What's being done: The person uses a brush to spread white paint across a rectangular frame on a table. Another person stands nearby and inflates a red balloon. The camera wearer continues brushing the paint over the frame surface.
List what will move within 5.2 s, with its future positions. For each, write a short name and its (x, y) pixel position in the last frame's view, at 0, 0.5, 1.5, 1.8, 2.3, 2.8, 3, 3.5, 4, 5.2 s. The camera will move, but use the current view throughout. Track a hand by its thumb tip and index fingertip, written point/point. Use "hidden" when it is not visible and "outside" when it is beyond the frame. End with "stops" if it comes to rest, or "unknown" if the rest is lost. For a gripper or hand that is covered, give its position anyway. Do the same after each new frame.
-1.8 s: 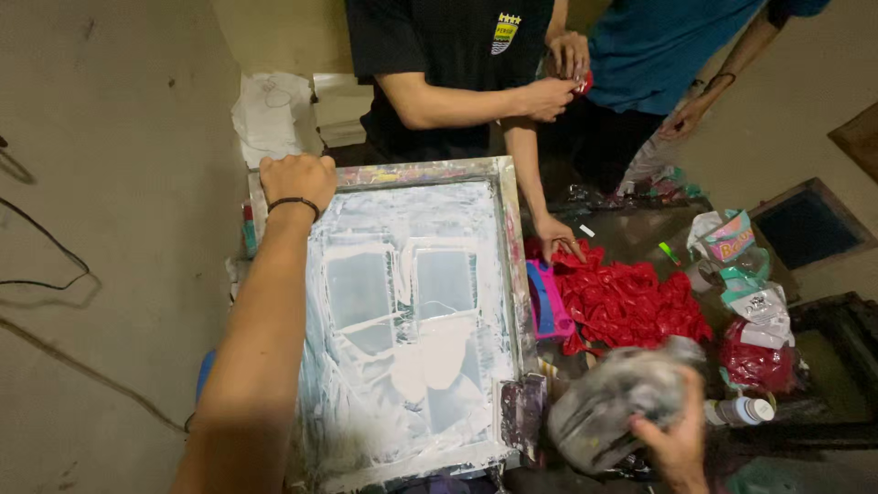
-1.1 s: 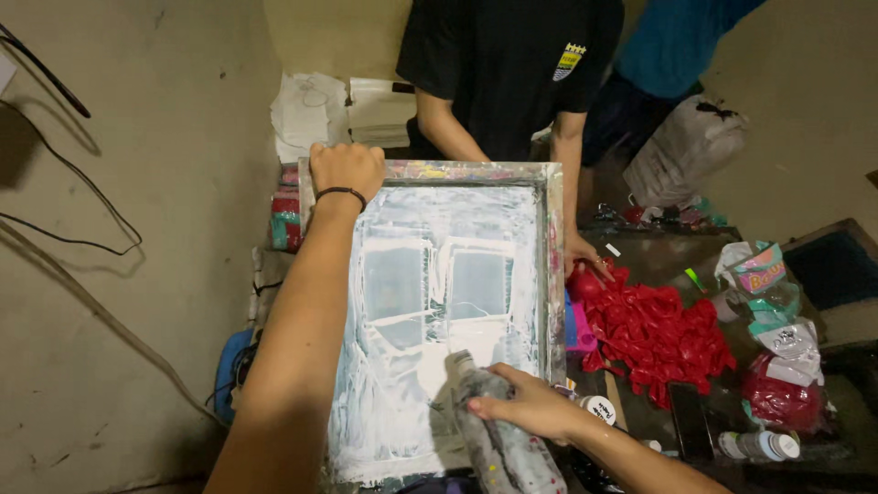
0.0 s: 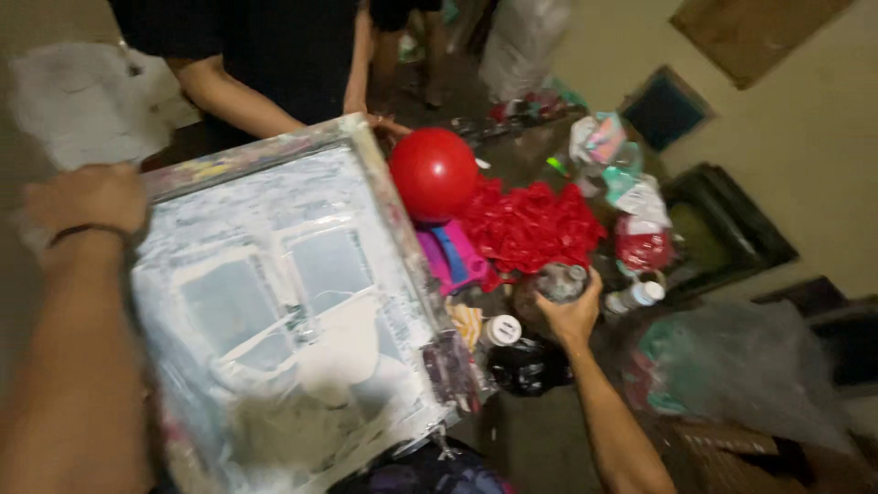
paint-stained screen printing frame: (281, 313) (298, 318) (298, 318) (297, 318) (305, 314) (301, 319) (300, 321) (310, 318) (303, 314) (315, 309)
small red-edged squeegee: (453, 370) (445, 364) (377, 429) (317, 370) (348, 452) (354, 326) (355, 301) (287, 212) (329, 315) (187, 282)
left hand: (121, 174)/(113, 191) (130, 159)/(134, 204) (119, 148)/(127, 171) (113, 141)/(120, 166) (129, 147)/(136, 170) (120, 148)/(128, 175) (129, 149)/(133, 177) (183, 184)/(183, 206) (164, 182)/(177, 195) (182, 195)/(191, 206)
right hand: (537, 293)/(589, 267) (446, 381)/(478, 350) (401, 414)/(384, 407) (352, 352)/(333, 344) (382, 430)/(365, 424) (393, 330)/(369, 308) (392, 305)/(368, 284) (321, 224)/(303, 209) (365, 305)/(341, 301) (226, 289)/(220, 288)

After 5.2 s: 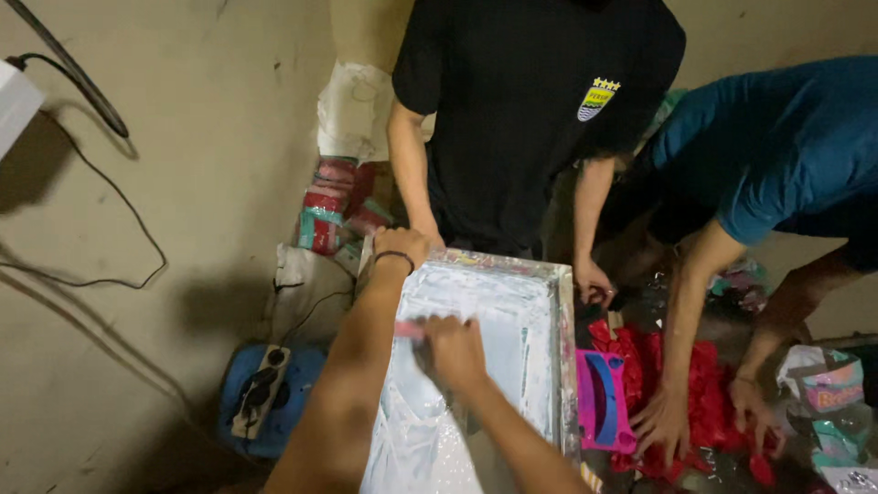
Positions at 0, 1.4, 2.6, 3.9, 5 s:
paint-stained screen printing frame: (460, 384) (470, 418) (460, 407) stops
small red-edged squeegee: (416, 329) outside outside (460, 461) outside
left hand: (419, 237)/(416, 245) (435, 208)/(423, 224) (422, 209)/(402, 225) (432, 212)/(413, 226) (429, 213)/(415, 222)
right hand: (424, 341)/(420, 337) outside outside (472, 464)/(464, 448) outside/(497, 485)

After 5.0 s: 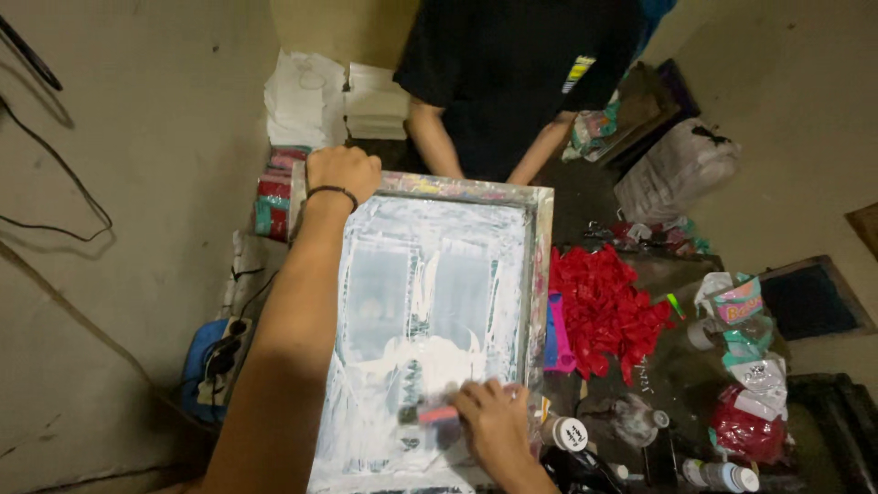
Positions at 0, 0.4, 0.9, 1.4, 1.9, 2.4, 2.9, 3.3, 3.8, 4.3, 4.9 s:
paint-stained screen printing frame: (416, 336) (418, 332) (418, 334) (417, 335) (420, 320) (421, 316) (422, 333) stops
small red-edged squeegee: (444, 413) (476, 358) (459, 261) (437, 352) (378, 338) (391, 248) (368, 349) (478, 363) (420, 378) (424, 463) (386, 460)
left hand: (369, 159)/(358, 172) (369, 156)/(356, 169) (378, 170)/(364, 184) (378, 195)/(370, 205) (379, 166)/(373, 171) (382, 172)/(371, 185) (381, 197)/(369, 205) (376, 175)/(363, 180) (373, 157)/(359, 168) stops
right hand: (466, 412)/(451, 396) (492, 368)/(482, 343) (475, 277)/(464, 256) (456, 356)/(439, 338) (406, 338)/(404, 338) (411, 268)/(400, 246) (382, 353)/(370, 343) (474, 374)/(477, 358) (436, 368)/(425, 358) (441, 475)/(433, 450) (400, 476)/(392, 448)

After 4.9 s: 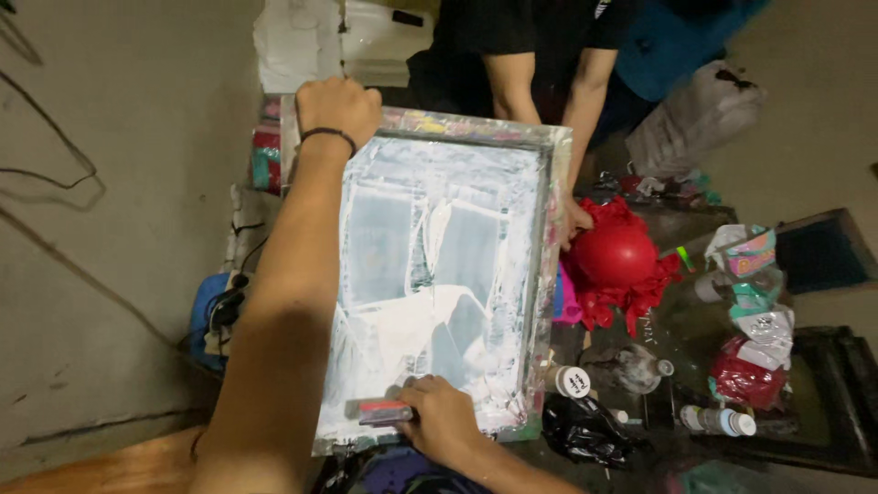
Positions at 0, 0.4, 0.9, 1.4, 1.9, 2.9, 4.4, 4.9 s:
paint-stained screen printing frame: (418, 281) (420, 291) (420, 285) (413, 288) (416, 282) (422, 282) (413, 266) (398, 261)
small red-edged squeegee: (387, 410) (430, 349) (462, 302) (457, 210) (448, 295) (377, 208) (517, 396) (517, 396)
left hand: (367, 92)/(354, 115) (367, 93)/(351, 110) (368, 96)/(353, 117) (371, 136)/(360, 151) (369, 128)/(363, 140) (377, 143)/(370, 156) (355, 93)/(339, 115) (339, 94)/(325, 107)
right hand: (401, 425)/(393, 399) (443, 364)/(437, 334) (477, 314)/(472, 288) (466, 227)/(462, 208) (465, 312)/(455, 282) (395, 224)/(386, 207) unknown

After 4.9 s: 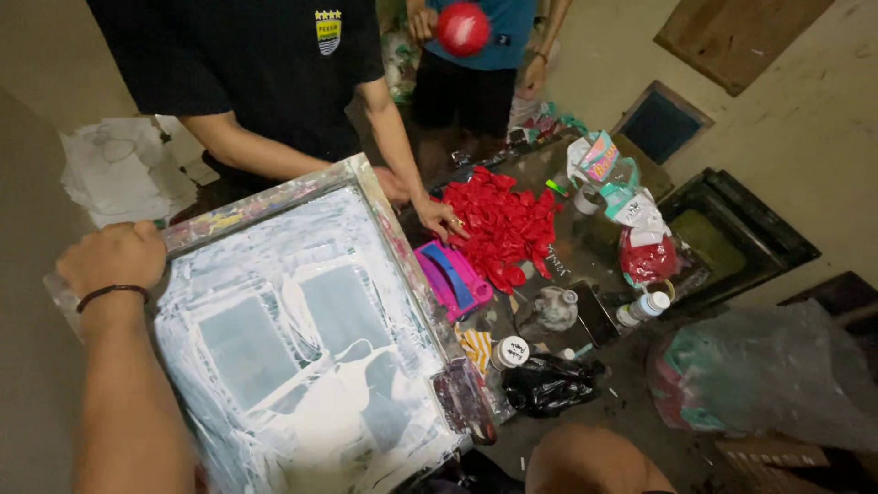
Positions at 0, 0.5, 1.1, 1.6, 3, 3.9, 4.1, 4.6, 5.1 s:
paint-stained screen printing frame: (295, 343) (290, 342) (325, 358) (330, 352) (327, 342) (339, 349) (332, 344) (328, 343) (327, 353)
small red-edged squeegee: (462, 401) (462, 401) (451, 379) (326, 282) (230, 320) (317, 372) (365, 363) outside (382, 434)
left hand: (133, 229)/(132, 245) (132, 229)/(116, 251) (171, 220)/(172, 241) (189, 224)/(190, 243) (194, 225)/(198, 241) (204, 225)/(207, 244) (181, 217)/(182, 236) (168, 213)/(170, 233) (169, 216)/(174, 228)

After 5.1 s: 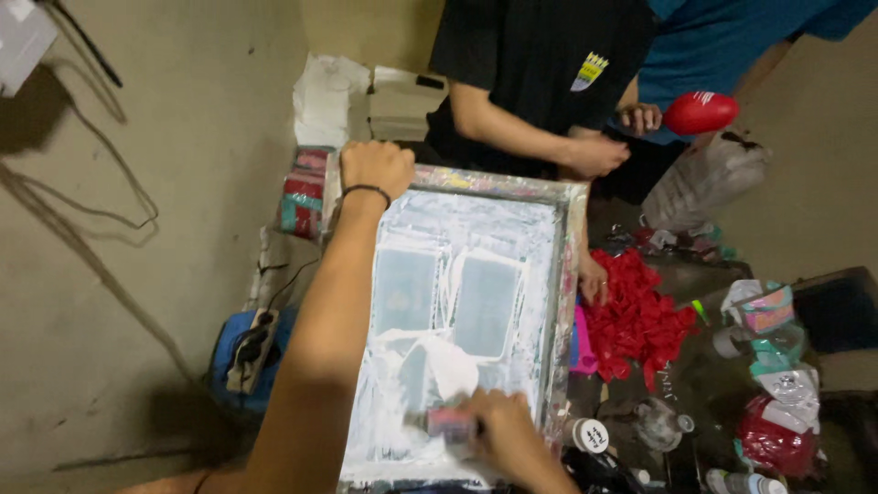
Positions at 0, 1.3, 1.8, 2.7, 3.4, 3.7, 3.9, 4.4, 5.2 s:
paint-stained screen printing frame: (442, 327) (438, 333) (440, 329) (434, 333) (446, 321) (440, 320) (442, 328) (441, 330) (426, 301)
small red-edged squeegee: (454, 423) (498, 380) (470, 357) (456, 332) (394, 255) (403, 252) (397, 264) (399, 336) (532, 363)
left hand: (403, 155)/(395, 164) (399, 158)/(385, 175) (401, 155)/(387, 172) (400, 192)/(393, 206) (405, 159)/(397, 171) (404, 181)/(397, 192) (404, 193)/(395, 204) (404, 174)/(395, 186) (396, 164)/(378, 178)
right hand: (465, 443)/(442, 416) (504, 397)/(500, 370) (472, 370)/(477, 344) (464, 345)/(466, 330) (408, 274)/(406, 254) (412, 268)/(412, 253) (405, 275)/(402, 262) (405, 345)/(408, 324) (531, 359)/(541, 374)

